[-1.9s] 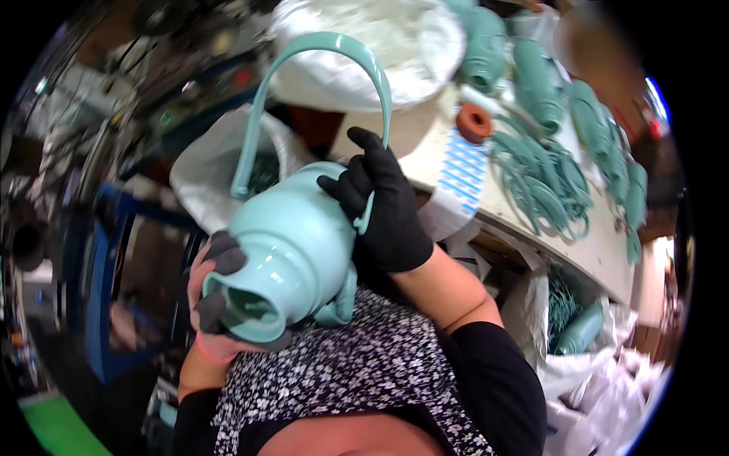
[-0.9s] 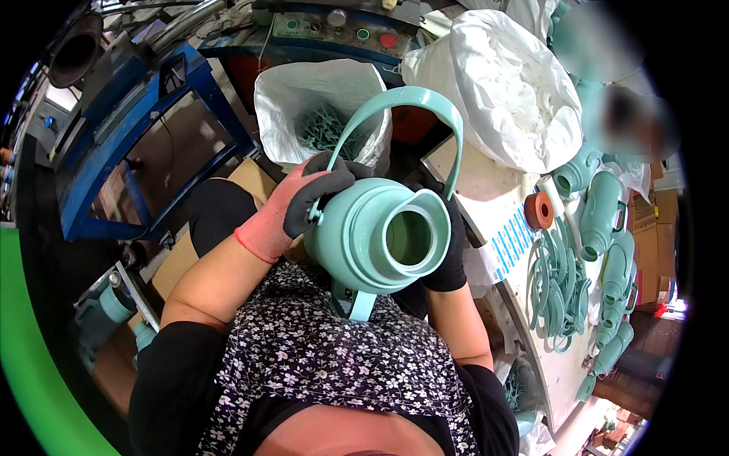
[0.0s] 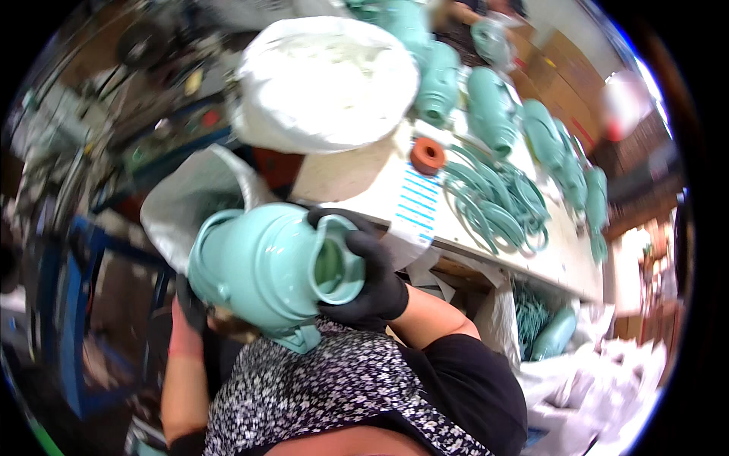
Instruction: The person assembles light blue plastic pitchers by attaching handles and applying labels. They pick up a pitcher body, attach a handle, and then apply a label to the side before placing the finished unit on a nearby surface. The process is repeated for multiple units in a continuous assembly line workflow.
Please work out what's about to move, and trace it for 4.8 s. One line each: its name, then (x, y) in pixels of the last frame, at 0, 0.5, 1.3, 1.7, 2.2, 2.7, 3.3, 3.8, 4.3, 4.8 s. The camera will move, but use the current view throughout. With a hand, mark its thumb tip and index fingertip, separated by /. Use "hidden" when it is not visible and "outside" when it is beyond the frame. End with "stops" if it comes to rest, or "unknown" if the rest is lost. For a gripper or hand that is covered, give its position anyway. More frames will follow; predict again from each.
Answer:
light blue pitcher body: (271, 268) (397, 144) hidden hidden (488, 74) stops
light blue pitcher body: hidden hidden outside outside outside (170, 329) (289, 308) (282, 324) (184, 229) (165, 199)
light blue plastic sprue: hidden hidden hidden hidden hidden (217, 206) (262, 230) (317, 259) hidden hidden
left hand: (193, 275)/(189, 258) (166, 279)/(170, 251) (189, 410)/(183, 412) outside outside (95, 319)/(83, 294) (203, 253)/(209, 242) (232, 287)/(223, 237) (197, 257)/(166, 226) (173, 291)/(147, 285)
right hand: (314, 306)/(333, 234) (475, 212)/(465, 194) (265, 257)/(255, 238) (263, 277)/(252, 263) (259, 301)/(248, 285) (244, 309)/(226, 254) (307, 307)/(307, 281) (309, 309)/(318, 290) (294, 152)/(287, 132) (353, 68)/(351, 65)

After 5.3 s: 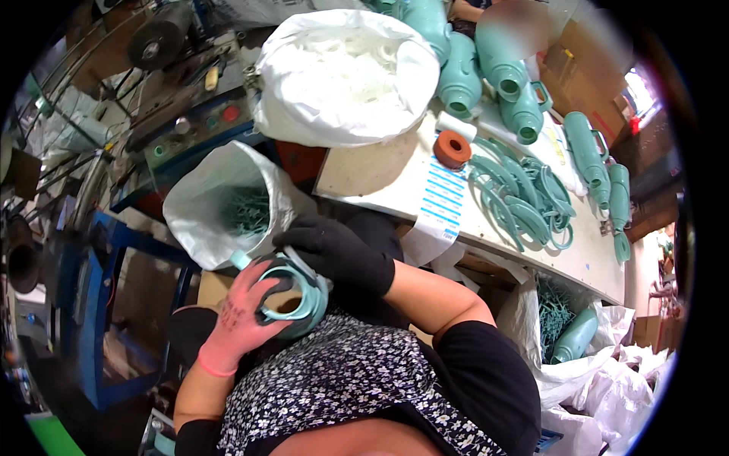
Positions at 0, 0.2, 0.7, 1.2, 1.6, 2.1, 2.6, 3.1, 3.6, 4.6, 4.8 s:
light blue pitcher body: (294, 296) (278, 309) (293, 291) (324, 280) (351, 287) (318, 273) (315, 235) (265, 244) (307, 224) (308, 264) (311, 264)
white plastic ring: (296, 260) (289, 273) (334, 296) hidden hidden hidden hidden hidden hidden hidden hidden
blue and white barcode label: hidden hidden hidden hidden hidden (450, 227) (380, 220) (261, 224) (281, 256) (319, 310) hidden
left hand: (288, 323)/(274, 281) (296, 322)/(272, 268) (343, 321)/(333, 262) (365, 336)/(382, 287) (270, 254)/(259, 230) (208, 245)/(210, 235) (251, 207)/(256, 175) (177, 248)/(166, 223) (167, 312)/(125, 280) (228, 288)/(189, 236) (235, 292)/(194, 236)
right hand: (299, 252)/(286, 238) (307, 292)/(292, 276) (352, 315)/(336, 310) (373, 333)/(373, 329) (398, 332)/(398, 328) (452, 241)/(452, 236) (400, 223)/(394, 173) (376, 270)/(369, 210) (288, 292)/(267, 287) (541, 204)/(541, 198) (539, 196)/(541, 192)

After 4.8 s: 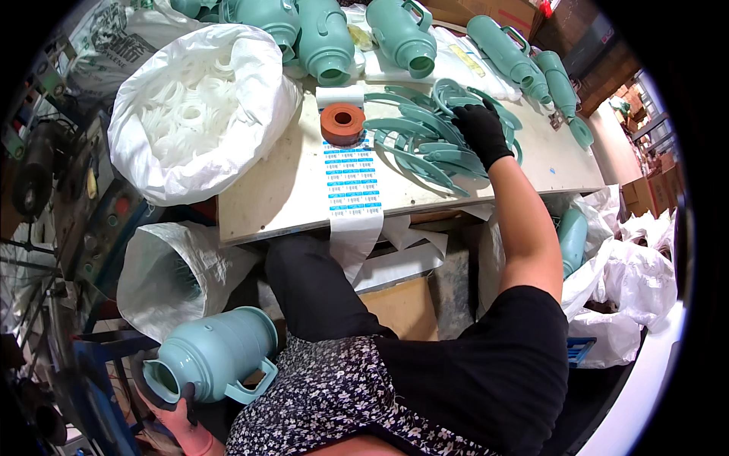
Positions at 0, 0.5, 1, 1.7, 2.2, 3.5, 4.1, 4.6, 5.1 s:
light blue pitcher body: (214, 355) (201, 379) (226, 393) (275, 319) (268, 329) outside hidden hidden hidden
light blue arched handle: (456, 93) (279, 324) (102, 300) (140, 297) (141, 318) hidden hidden hidden hidden
left hand: (189, 386)/(137, 355) (204, 412)/(143, 390) (243, 447)/(171, 436) (182, 359)/(186, 342) (166, 349)/(165, 331) (181, 427)/(171, 418) outside outside outside
right hand: (457, 122)/(458, 116) (304, 341)/(293, 329) (171, 329)/(175, 336) (221, 294)/(212, 308) (248, 390)/(203, 360) (334, 95)/(344, 81) (227, 339)/(211, 336) (234, 342)/(219, 344) (214, 351)/(194, 317)

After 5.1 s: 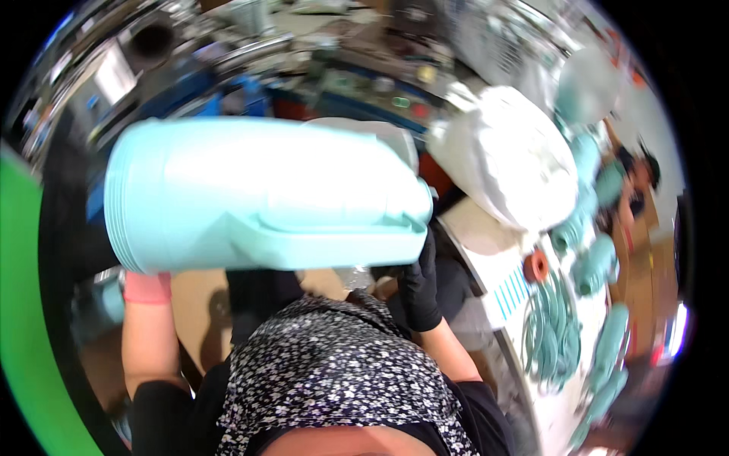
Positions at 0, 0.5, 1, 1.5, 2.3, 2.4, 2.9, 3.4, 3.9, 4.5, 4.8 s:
light blue pitcher body: (268, 194) (399, 242) (391, 270) (445, 151) (392, 234) (406, 255) (415, 279) (418, 281) (372, 289) (430, 261) (454, 259)
white plastic ring: hidden hidden hidden hidden (524, 166) (500, 185) hidden hidden hidden hidden hidden
blue and white barcode label: hidden hidden hidden hidden hidden hidden hidden hidden (495, 298) (484, 274) (466, 251)
left hand: (155, 190)/(163, 163) (294, 223)/(300, 204) (296, 270)/(300, 248) (392, 194)/(404, 137) (351, 270)/(359, 201) (370, 275)/(388, 221) (414, 332)/(446, 295) (416, 342)/(446, 316) (323, 224)/(328, 213) (360, 193)/(363, 178) (385, 231)/(386, 202)
right hand: (410, 254)/(416, 224) (463, 297)/(468, 283) (470, 293)/(461, 291) (389, 200)/(406, 174) (514, 161)/(515, 162) (491, 202)/(495, 191) (426, 338)/(425, 331) (418, 350)/(418, 345) (486, 309)/(498, 301) (494, 278)/(507, 257) (469, 258)/(481, 206)

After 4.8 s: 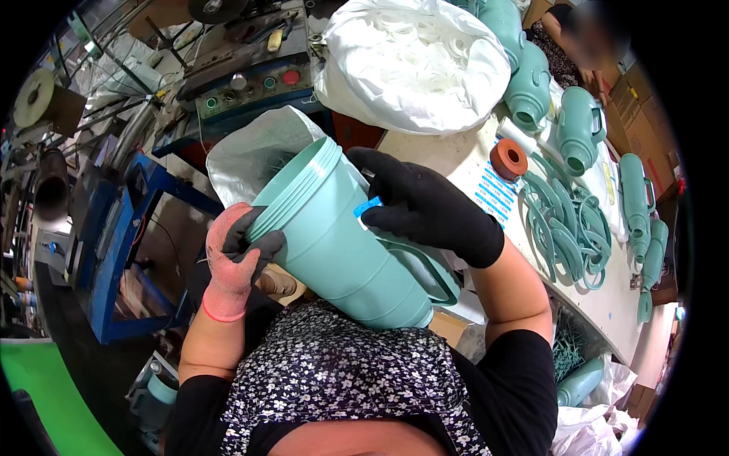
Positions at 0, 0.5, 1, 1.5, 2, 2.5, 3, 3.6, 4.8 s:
light blue pitcher body: (339, 239) (303, 251) (284, 258) (285, 252) (288, 250) (284, 249) (283, 251) (287, 248) (316, 210)
blue and white barcode label: (369, 211) (297, 223) (297, 231) (317, 236) (323, 238) (315, 247) (310, 241) (302, 224) hidden
left hand: (267, 244)/(257, 212) (216, 266)/(205, 247) (220, 276)/(206, 258) (241, 288)/(222, 268) (233, 283)/(217, 264) (236, 287)/(217, 269) (231, 290)/(216, 269) (226, 267)/(215, 250) (195, 185)/(222, 120)
right hand: (376, 217)/(358, 150) (396, 288)/(400, 252) (337, 281)/(331, 224) (331, 266)/(333, 245) (349, 256)/(336, 242) (341, 267)/(326, 249) (314, 299)/(317, 215) (324, 324)/(309, 283) (302, 317)/(283, 336)

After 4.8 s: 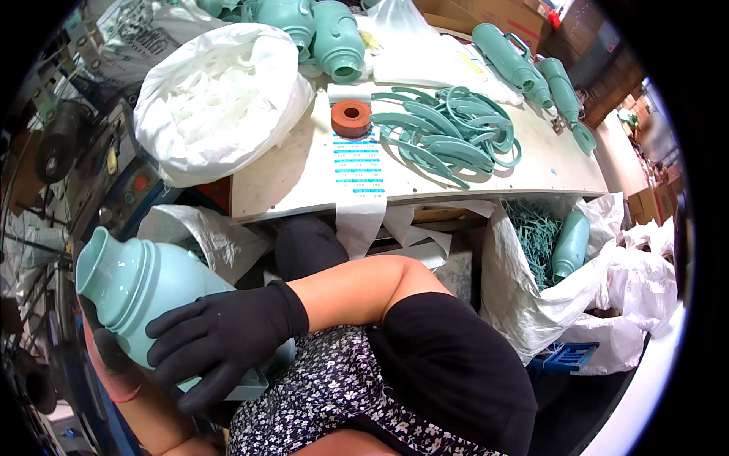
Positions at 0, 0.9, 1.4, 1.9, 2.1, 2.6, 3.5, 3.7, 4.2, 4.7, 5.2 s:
light blue pitcher body: (171, 302) (158, 336) (181, 373) (211, 355) (226, 342) (217, 352) (377, 26) outside hidden hidden hidden
blue and white barcode label: hidden (233, 341) hidden hidden hidden hidden outside hidden hidden hidden hidden
light blue arched handle: hidden (408, 17) (103, 214) (111, 264) (125, 263) (138, 263) hidden hidden hidden hidden hidden
left hand: (92, 338)/(90, 275) (83, 360)/(81, 323) (209, 426)/(159, 387) (172, 397)/(124, 357) (167, 338)/(170, 322) (162, 309)/(162, 292) (186, 356)/(168, 324) (189, 397)/(173, 381) outside outside outside
right hand: (209, 386)/(194, 408) (431, 87)/(430, 74) (141, 220)/(137, 215) (196, 305)/(187, 297) (212, 279)/(202, 285) (238, 360)/(180, 298) (391, 127)/(404, 106) (426, 45)/(423, 43) (220, 251)/(210, 232) (212, 308)/(198, 292) (232, 335)/(211, 319)

